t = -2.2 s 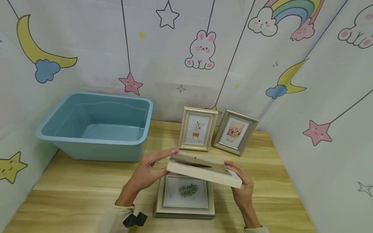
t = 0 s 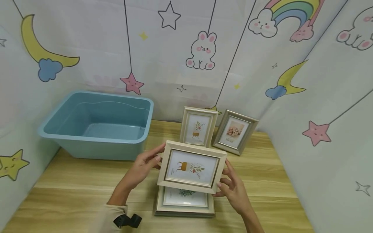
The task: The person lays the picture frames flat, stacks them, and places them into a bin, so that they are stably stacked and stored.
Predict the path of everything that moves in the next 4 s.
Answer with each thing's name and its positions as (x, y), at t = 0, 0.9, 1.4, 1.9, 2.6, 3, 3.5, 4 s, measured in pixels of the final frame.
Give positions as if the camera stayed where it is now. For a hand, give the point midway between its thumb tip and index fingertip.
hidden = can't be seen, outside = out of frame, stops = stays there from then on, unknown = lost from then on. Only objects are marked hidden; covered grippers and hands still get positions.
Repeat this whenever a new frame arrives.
cream wooden picture frame with plant print: (192, 167) (190, 181) (187, 186) stops
left hand: (161, 150) (162, 169) (160, 176) (160, 178) (160, 179) (160, 179) (160, 156) (176, 137)
right hand: (217, 169) (213, 179) (208, 181) (207, 182) (207, 183) (207, 184) (215, 166) (215, 130)

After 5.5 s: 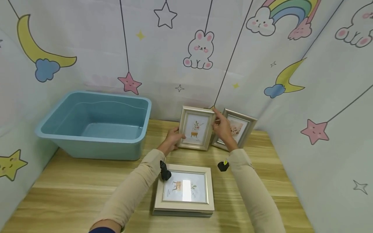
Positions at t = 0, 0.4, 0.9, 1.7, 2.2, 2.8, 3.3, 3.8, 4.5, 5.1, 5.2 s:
ridged champagne picture frame with plant print: (196, 129) (196, 127) (197, 130) (197, 130) (198, 128) (198, 128) (196, 130) (193, 132) (196, 138) (197, 142) (198, 142)
left hand: (181, 132) (180, 130) (179, 131) (157, 137) (158, 132) (162, 135) (160, 133) (159, 133) (164, 132) (165, 135) (166, 135)
right hand: (210, 116) (211, 116) (214, 119) (220, 129) (220, 132) (221, 135) (220, 139) (216, 142) (215, 147) stops

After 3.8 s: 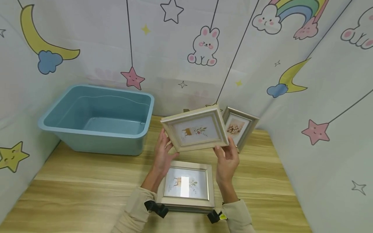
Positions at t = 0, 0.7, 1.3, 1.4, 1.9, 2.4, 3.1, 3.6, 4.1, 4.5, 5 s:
ridged champagne picture frame with plant print: (196, 129) (198, 135) (200, 139) (200, 140) (200, 141) (201, 143) (201, 158) (204, 163) (202, 161) (203, 159) (205, 157)
left hand: (162, 129) (167, 128) (168, 131) (169, 132) (170, 134) (173, 137) (175, 138) (176, 147) (176, 153) (172, 156) (172, 151)
right hand: (218, 140) (217, 144) (215, 145) (215, 145) (213, 147) (213, 154) (213, 162) (217, 161) (219, 160) (221, 161) (228, 155)

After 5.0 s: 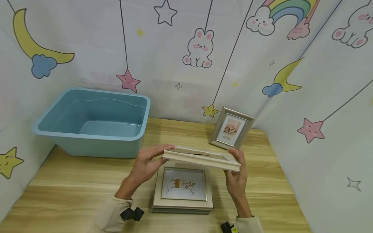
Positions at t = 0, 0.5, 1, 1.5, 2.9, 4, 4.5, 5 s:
ridged champagne picture frame with plant print: (202, 158) (200, 154) (198, 152) (192, 151) (188, 177) (185, 181) stops
left hand: (169, 153) (168, 149) (164, 139) (161, 134) (159, 163) (156, 170) stops
right hand: (225, 155) (227, 157) (225, 157) (219, 157) (211, 173) (206, 175) stops

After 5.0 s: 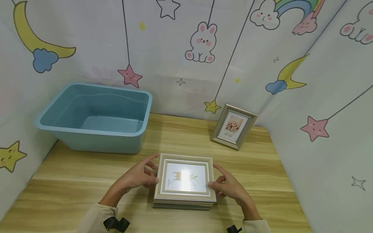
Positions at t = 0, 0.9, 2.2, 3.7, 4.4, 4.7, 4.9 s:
silver picture frame with pink flower print: (233, 126) (233, 126) (232, 126) (224, 124) (214, 121) (213, 119) (212, 118)
left hand: (157, 165) (199, 130) (218, 125) (199, 128) (177, 126) (178, 125) (177, 123)
right hand: (208, 171) (241, 135) (247, 119) (244, 118) (234, 123) (233, 124) (231, 126)

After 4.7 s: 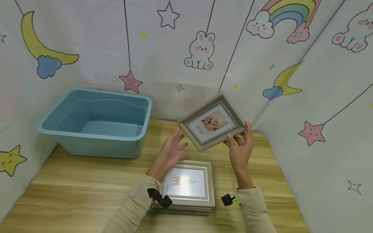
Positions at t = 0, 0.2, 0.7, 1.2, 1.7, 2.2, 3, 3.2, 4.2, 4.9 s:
silver picture frame with pink flower print: (212, 122) (210, 122) (210, 124) (208, 126) (199, 130) (198, 135) (201, 139) (200, 140) (204, 162) (204, 159)
left hand: (177, 128) (176, 126) (174, 125) (173, 125) (167, 124) (168, 126) (172, 128) (173, 131) (176, 142) (172, 152)
right hand: (231, 128) (229, 129) (228, 133) (226, 135) (222, 140) (219, 138) (216, 144) (216, 146) (217, 162) (224, 162)

